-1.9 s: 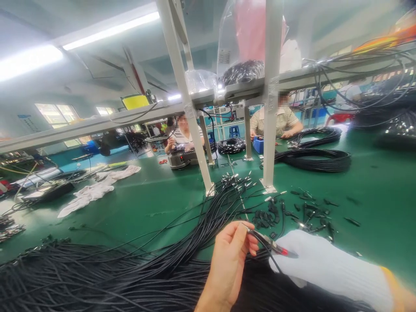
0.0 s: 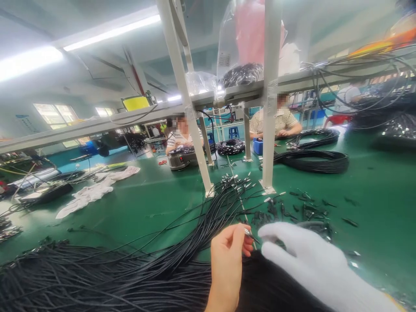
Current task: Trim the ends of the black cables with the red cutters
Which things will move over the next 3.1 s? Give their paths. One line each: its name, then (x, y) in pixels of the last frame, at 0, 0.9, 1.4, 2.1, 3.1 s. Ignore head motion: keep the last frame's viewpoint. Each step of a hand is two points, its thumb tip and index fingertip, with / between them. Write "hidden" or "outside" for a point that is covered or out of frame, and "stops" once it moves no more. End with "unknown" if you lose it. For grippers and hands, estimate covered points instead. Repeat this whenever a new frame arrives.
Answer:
black cable with metal plug: (254, 238) (261, 237) (262, 239) (261, 235) (259, 254)
left hand: (246, 222)/(253, 230) (254, 228)/(261, 229) (256, 229)/(262, 229) (258, 231)/(260, 233) (255, 243)/(251, 256)
right hand: (266, 236)/(266, 237) (265, 240)/(270, 266) (264, 237)/(264, 265) (257, 241)/(255, 253) (254, 259)/(271, 272)

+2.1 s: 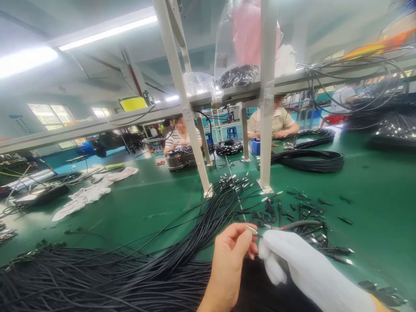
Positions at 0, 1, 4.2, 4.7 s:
black cable with metal plug: (258, 235) (257, 254) hidden (263, 240)
left hand: (255, 230)/(257, 233) (253, 243)/(249, 255) unknown
right hand: (254, 241)/(252, 252) (252, 258)/(268, 271) unknown

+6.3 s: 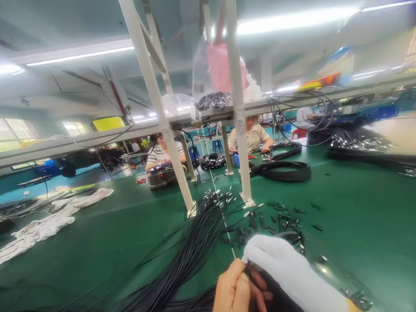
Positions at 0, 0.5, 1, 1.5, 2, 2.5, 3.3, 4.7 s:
left hand: (250, 267)/(260, 285) (253, 273)/(268, 281) (251, 271)/(247, 290) (255, 277)/(266, 279) (246, 271)/(247, 286) (249, 263)/(248, 279) (244, 263)/(244, 286) (254, 271)/(264, 290)
right hand: (248, 248)/(254, 276) (252, 248)/(259, 278) (251, 249)/(260, 269) (255, 246)/(257, 269) (255, 264)/(253, 272) (253, 260)/(250, 267) (255, 270)/(239, 261) (245, 252)/(252, 271)

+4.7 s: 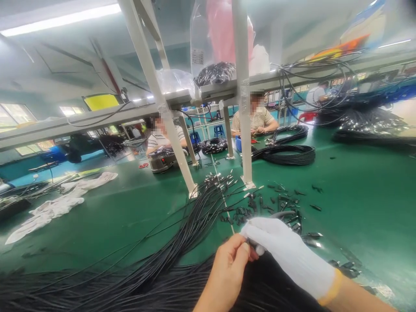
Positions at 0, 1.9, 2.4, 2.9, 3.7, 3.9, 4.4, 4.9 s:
black cable with metal plug: (250, 243) hidden hidden hidden (248, 223) (249, 223) (244, 235) (241, 232)

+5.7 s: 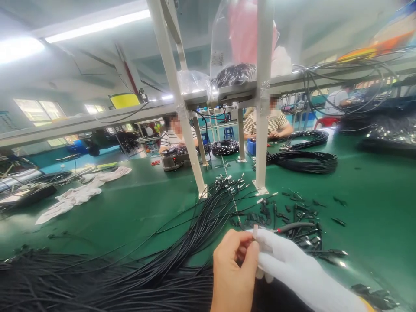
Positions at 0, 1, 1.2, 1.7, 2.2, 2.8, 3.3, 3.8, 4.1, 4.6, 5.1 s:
black cable with metal plug: (254, 236) (255, 241) (255, 243) (257, 240) (255, 244) (256, 237) (254, 243) (252, 246) (257, 230) (253, 245) (253, 245)
left hand: (257, 243)/(262, 246) (255, 245)/(261, 252) (253, 247)/(260, 255) (256, 248)/(263, 251) (251, 253)/(255, 263) (249, 244)/(254, 243) (253, 241)/(253, 247) (226, 232)/(229, 240) (253, 241)/(256, 236) (245, 234)/(245, 243) (247, 232)/(249, 241)
right hand: (254, 252)/(242, 248) (263, 249)/(273, 271) (261, 252)/(274, 267) (261, 248)/(274, 270) (259, 255)/(272, 273) (259, 245)/(269, 264) (270, 247)/(272, 262) (264, 251)/(274, 269) (258, 235)/(266, 264) (259, 243)/(254, 264) (257, 243)/(255, 267)

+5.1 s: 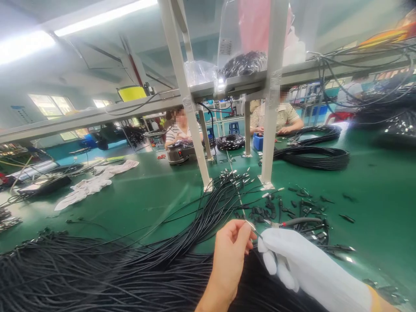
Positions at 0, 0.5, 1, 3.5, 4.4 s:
red-handled cutters: (289, 223) hidden hidden hidden (278, 206)
black cable with metal plug: (258, 235) (258, 236) (269, 234) (244, 223) (268, 238)
left hand: (252, 223)/(254, 231) (259, 226)/(259, 231) (264, 238)/(272, 239) (242, 225)/(249, 237) (266, 238)/(272, 251)
right hand: (261, 233)/(260, 256) (272, 219)/(269, 228) (276, 227)/(278, 236) unknown

